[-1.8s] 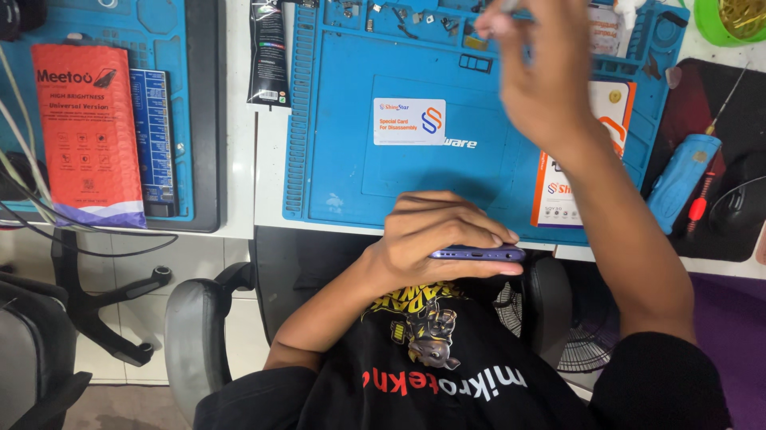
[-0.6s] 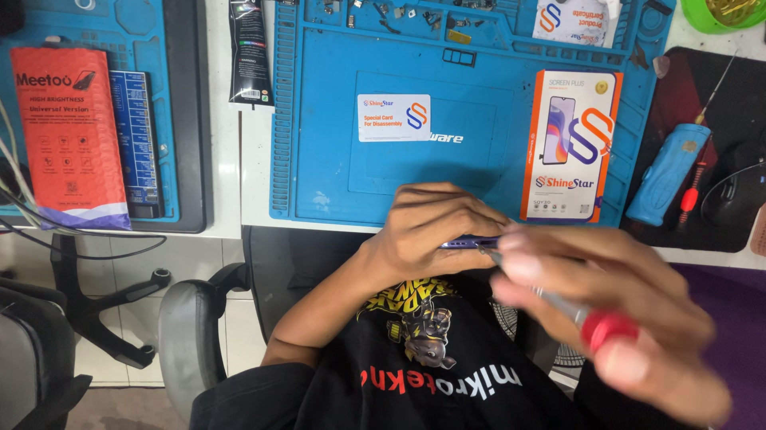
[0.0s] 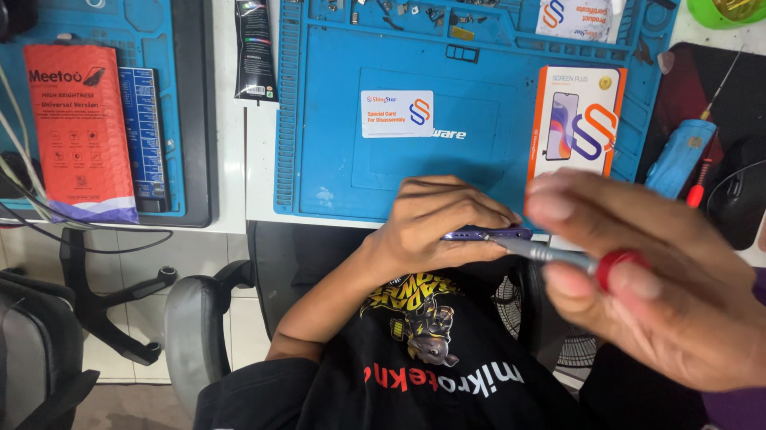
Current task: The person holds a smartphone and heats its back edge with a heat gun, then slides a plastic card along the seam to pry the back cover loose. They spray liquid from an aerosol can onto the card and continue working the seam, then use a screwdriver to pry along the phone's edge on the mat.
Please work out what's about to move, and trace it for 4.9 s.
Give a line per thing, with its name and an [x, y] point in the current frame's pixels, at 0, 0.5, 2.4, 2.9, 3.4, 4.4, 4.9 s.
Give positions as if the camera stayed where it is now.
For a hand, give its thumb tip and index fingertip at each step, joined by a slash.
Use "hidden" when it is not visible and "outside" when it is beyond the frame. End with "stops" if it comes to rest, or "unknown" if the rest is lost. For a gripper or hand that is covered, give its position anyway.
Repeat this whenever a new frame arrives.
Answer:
purple smartphone: [485, 234] [483, 234] [518, 66] [521, 80] [540, 138] [477, 215] [491, 230]
silver screwdriver with red cap: [557, 256] [567, 251] hidden hidden hidden [645, 52] [450, 3]
left hand: [509, 250]/[498, 224] [513, 251]/[501, 223] [551, 84]/[553, 21] [553, 93]/[557, 44] [555, 158]/[549, 131] [508, 230]/[493, 208] [523, 247]/[500, 225]
right hand: [566, 279]/[583, 249] [570, 302]/[594, 258] unknown

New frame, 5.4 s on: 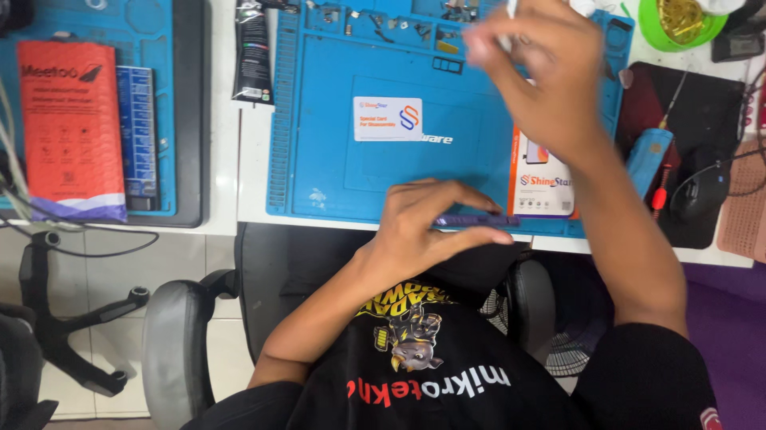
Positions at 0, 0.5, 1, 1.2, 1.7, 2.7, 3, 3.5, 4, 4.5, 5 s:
purple smartphone: [476, 221] [451, 217] [457, 236] [462, 244] [487, 258] [447, 237] [409, 206] [408, 216] [402, 221] stops
silver screwdriver with red cap: [511, 14] [509, 196] [505, 207] [511, 218] [530, 231] [525, 226] [510, 196] [478, 216] [474, 218] [461, 221] [458, 216]
left hand: [499, 241]/[479, 213] [490, 232]/[455, 191] [490, 249]/[470, 200] [497, 263]/[486, 201] [511, 280]/[520, 194] [488, 269]/[541, 183] [453, 219]/[502, 171] [428, 229]/[424, 225] [419, 233]/[419, 230] [420, 237]/[417, 238] [423, 240]/[423, 239]
right hand: [464, 53]/[466, 39] [509, 227]/[495, 207] [508, 255]/[495, 226] [518, 273]/[501, 241] [522, 291]/[511, 252] [515, 271]/[520, 250] [489, 233]/[493, 219] [485, 246]/[470, 224] [480, 249]/[466, 233] [477, 264]/[465, 245] [471, 265]/[471, 249]

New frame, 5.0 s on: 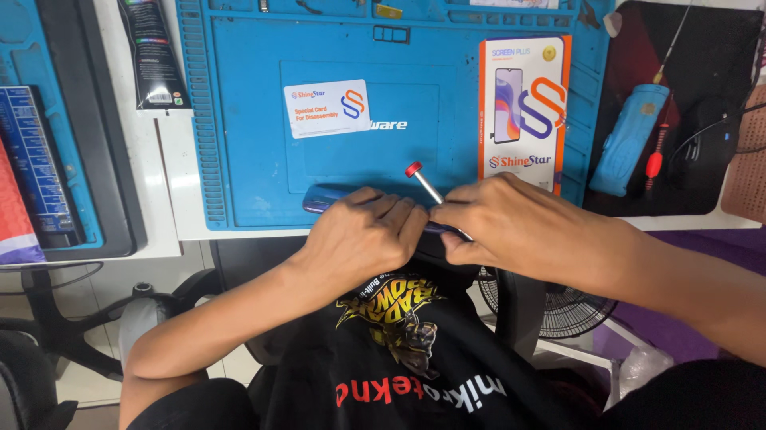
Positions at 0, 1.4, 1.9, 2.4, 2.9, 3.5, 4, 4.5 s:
purple smartphone: [378, 211] hidden [388, 184] [401, 169] [395, 152] [393, 159] [412, 175] [428, 184]
silver screwdriver with red cap: [437, 196] [404, 192] [450, 165] [467, 158] [455, 152] [465, 146] [489, 154] [505, 178]
left hand: [401, 225]/[400, 225] [381, 220]/[381, 218] [412, 192]/[349, 124] [429, 193]/[388, 127] [437, 185]/[394, 125] [440, 187]/[403, 143] [445, 195]/[419, 158] [452, 202]/[448, 175]
right hand: [452, 247]/[452, 230] [420, 240]/[433, 222] [446, 210]/[444, 188] [446, 198]/[450, 171] [431, 181]/[440, 163] [435, 181]/[443, 153] [451, 186]/[453, 166] [480, 203]/[479, 184]

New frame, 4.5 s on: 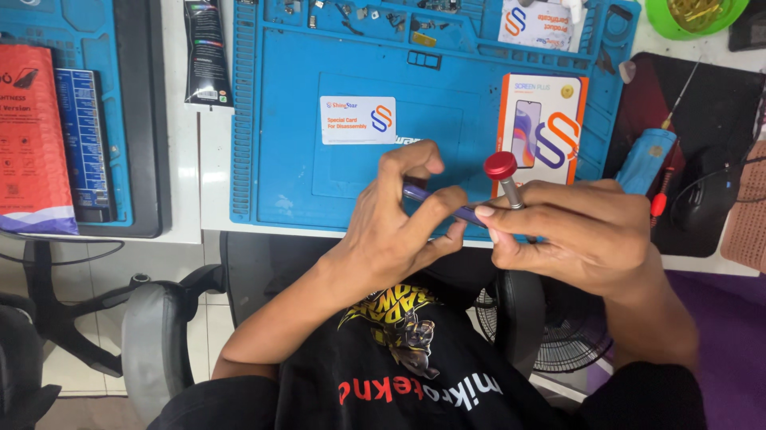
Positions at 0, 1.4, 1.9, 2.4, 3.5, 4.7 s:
purple smartphone: [440, 202] [457, 217] [457, 213] [453, 203] [462, 207] [461, 206]
silver screwdriver with red cap: [516, 203] [490, 191] [477, 181] [477, 163] [523, 191] [526, 188]
left hand: [461, 222]/[462, 195] [471, 232]/[462, 189] [483, 231]/[454, 176] [485, 224]/[448, 174] [469, 216]/[477, 186] [472, 229]/[492, 186]
right hand: [489, 225]/[490, 207] [497, 262]/[495, 230] [482, 256]/[482, 213] [486, 252]/[452, 181] [519, 248]/[494, 202] [521, 247]/[510, 209]

